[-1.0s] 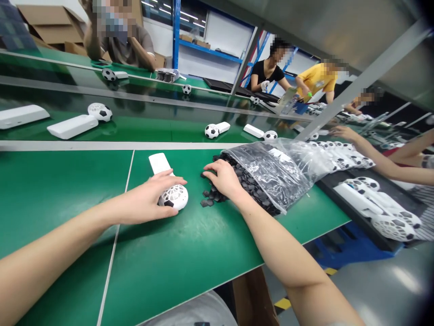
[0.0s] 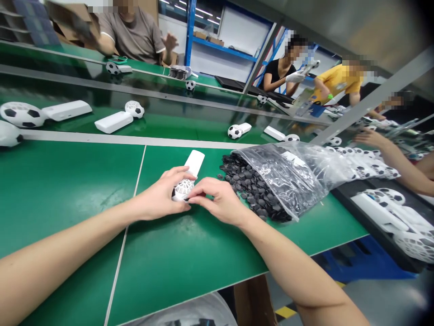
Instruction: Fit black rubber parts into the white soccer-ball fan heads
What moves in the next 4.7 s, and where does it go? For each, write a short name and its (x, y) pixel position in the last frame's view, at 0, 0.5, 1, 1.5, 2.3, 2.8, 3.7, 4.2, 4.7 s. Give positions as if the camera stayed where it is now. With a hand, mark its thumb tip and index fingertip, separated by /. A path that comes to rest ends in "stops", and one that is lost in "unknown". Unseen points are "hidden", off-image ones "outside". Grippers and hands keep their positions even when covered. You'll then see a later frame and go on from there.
white soccer-ball fan: (188, 179) (187, 177) (187, 177) (191, 177) (194, 182) (190, 183) (166, 126) stops
white soccer-ball fan: hidden hidden hidden outside outside outside (74, 165) (140, 176) (177, 184)
left hand: (189, 207)/(195, 181) (192, 201)/(196, 182) (193, 199)/(188, 178) (182, 194)/(185, 175) (185, 200)/(189, 181) (181, 191)/(184, 173) unknown
right hand: (190, 198)/(188, 201) (185, 196)/(193, 194) (219, 175)/(218, 176) (226, 168)/(220, 164) (186, 193)/(185, 193) (187, 186)/(194, 177) (222, 188)/(219, 186) (220, 178)/(217, 182) (213, 183)/(209, 185)

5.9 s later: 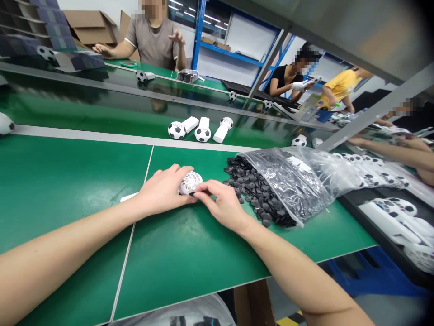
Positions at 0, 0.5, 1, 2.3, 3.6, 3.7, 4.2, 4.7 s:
white soccer-ball fan: (180, 186) (179, 185) (173, 182) (181, 182) (188, 185) (189, 184) (187, 180) (188, 178)
small black rubber part: (193, 193) (191, 192) (183, 190) (184, 193) hidden hidden hidden hidden
small black rubber part: hidden hidden hidden (210, 182) (193, 205) (194, 204) (180, 195) (180, 194)
left hand: (198, 197)/(194, 171) (197, 197)/(194, 171) (178, 187)/(194, 169) (199, 203)/(201, 175) (200, 211)/(206, 186) (202, 210)/(205, 184) (182, 203)/(199, 185) (196, 206)/(201, 184)
right hand: (197, 193)/(195, 196) (195, 193)/(198, 188) (217, 185)/(218, 185) (216, 182)/(213, 181) (226, 170)/(224, 169) (227, 171)/(225, 172) (216, 182)/(206, 183) (211, 185)/(206, 183)

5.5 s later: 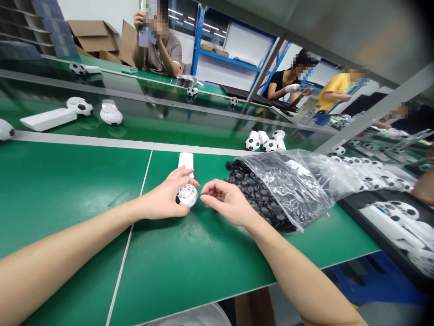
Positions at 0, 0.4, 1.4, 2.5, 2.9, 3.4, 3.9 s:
white soccer-ball fan: (186, 184) (186, 183) (183, 186) (197, 185) (211, 162) (243, 143) (243, 143)
white soccer-ball fan: (111, 113) (111, 113) (111, 113) (111, 113) (111, 113) (172, 118) (180, 174)
small black rubber part: (202, 195) (193, 201) (191, 205) hidden hidden hidden hidden
left hand: (184, 208)/(198, 189) (194, 211)/(199, 190) (194, 219)/(198, 193) (193, 202)/(193, 184) (195, 178)/(196, 164) (180, 128)/(181, 118) (171, 190)/(189, 170)
right hand: (201, 198)/(200, 196) (195, 202)/(197, 201) (228, 183)/(225, 182) (193, 195)/(195, 198) (201, 183)/(207, 181) (231, 190)/(227, 186) (228, 180)/(222, 181)

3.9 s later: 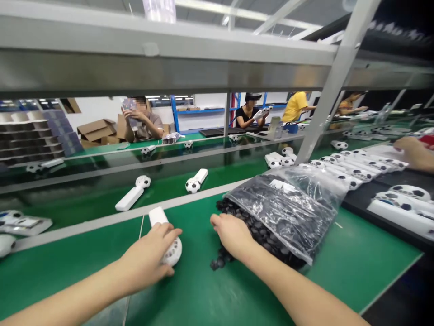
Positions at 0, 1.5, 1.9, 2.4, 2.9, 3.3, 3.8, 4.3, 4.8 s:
white soccer-ball fan: (166, 238) (177, 255) (174, 256) (173, 259) (173, 257) (177, 256) (173, 249) (172, 249) (170, 251)
small black rubber part: hidden (195, 253) (187, 257) (191, 255) (189, 253) (191, 256) (182, 259) stops
left hand: (162, 259)/(178, 228) (194, 260)/(190, 224) (195, 257)/(190, 224) (198, 263)/(190, 224) (195, 256)/(190, 225) (186, 259)/(190, 228) (170, 254)/(195, 231) (175, 260)/(194, 229) (198, 272)/(194, 229)
right hand: (219, 225)/(215, 228) (198, 254)/(198, 256) (190, 257)/(190, 260) (196, 253)/(189, 256) (193, 253)/(189, 232) (212, 225)/(213, 224) (220, 231)/(221, 233) (207, 242)/(202, 243) (204, 246)/(202, 248)

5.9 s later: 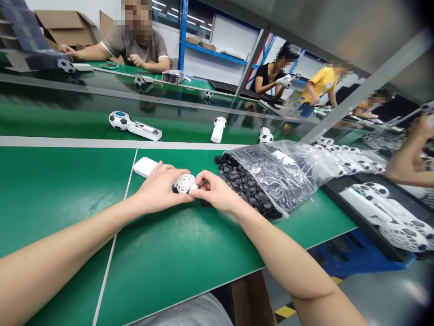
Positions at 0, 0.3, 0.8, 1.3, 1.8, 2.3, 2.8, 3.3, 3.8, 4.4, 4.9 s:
white soccer-ball fan: (172, 179) (172, 179) (176, 180) (182, 178) (184, 177) (183, 176) (184, 175) (183, 176) (183, 175) (188, 181) (189, 184)
small black rubber part: (189, 192) (189, 192) (181, 199) (174, 194) hidden hidden hidden hidden hidden hidden hidden
small black rubber part: hidden hidden hidden hidden (191, 188) (186, 194) (186, 193) (186, 192) (185, 191) (175, 194) (169, 193)
left hand: (195, 198)/(190, 175) (194, 196)/(191, 175) (190, 207)/(193, 180) (187, 202)/(195, 181) (185, 201)/(193, 180) (189, 200)/(194, 183) (190, 200)/(195, 184) (188, 200)/(194, 182) (192, 199)/(190, 179) (180, 200)/(192, 181) (174, 199)/(190, 182)
right hand: (189, 193)/(198, 186) (188, 193)/(197, 186) (215, 176)/(215, 176) (214, 175)/(210, 175) (195, 188)/(190, 188) (186, 194)/(190, 193) (186, 195)/(195, 192) (187, 195)/(196, 183) (208, 185)/(210, 183) (211, 181)/(209, 180) (196, 187)/(193, 187)

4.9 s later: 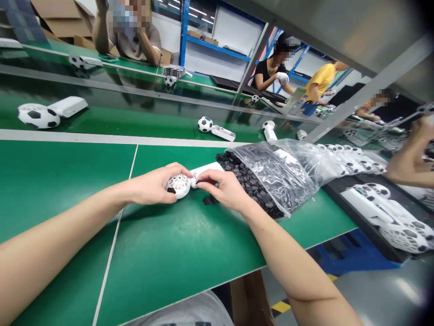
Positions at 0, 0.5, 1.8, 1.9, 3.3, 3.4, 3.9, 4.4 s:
white soccer-ball fan: (191, 181) (192, 179) (191, 178) (191, 178) (171, 124) stops
white soccer-ball fan: hidden hidden outside outside outside outside (150, 189) (169, 191)
small black rubber part: (197, 183) (187, 189) (187, 189) (186, 187) hidden hidden hidden hidden
small black rubber part: hidden hidden hidden hidden (212, 197) (210, 195) (206, 173) (190, 188)
left hand: (176, 197)/(192, 179) (189, 195)/(191, 181) (187, 194)/(191, 180) (189, 193)/(191, 179) outside outside (176, 182)/(167, 160) (193, 195)/(188, 168)
right hand: (198, 185)/(195, 185) (189, 190)/(189, 191) (187, 189)/(192, 188) (186, 189)/(192, 188) (216, 197)/(215, 199) (215, 195)/(214, 198) (206, 176)/(203, 176) (190, 192)/(193, 191)

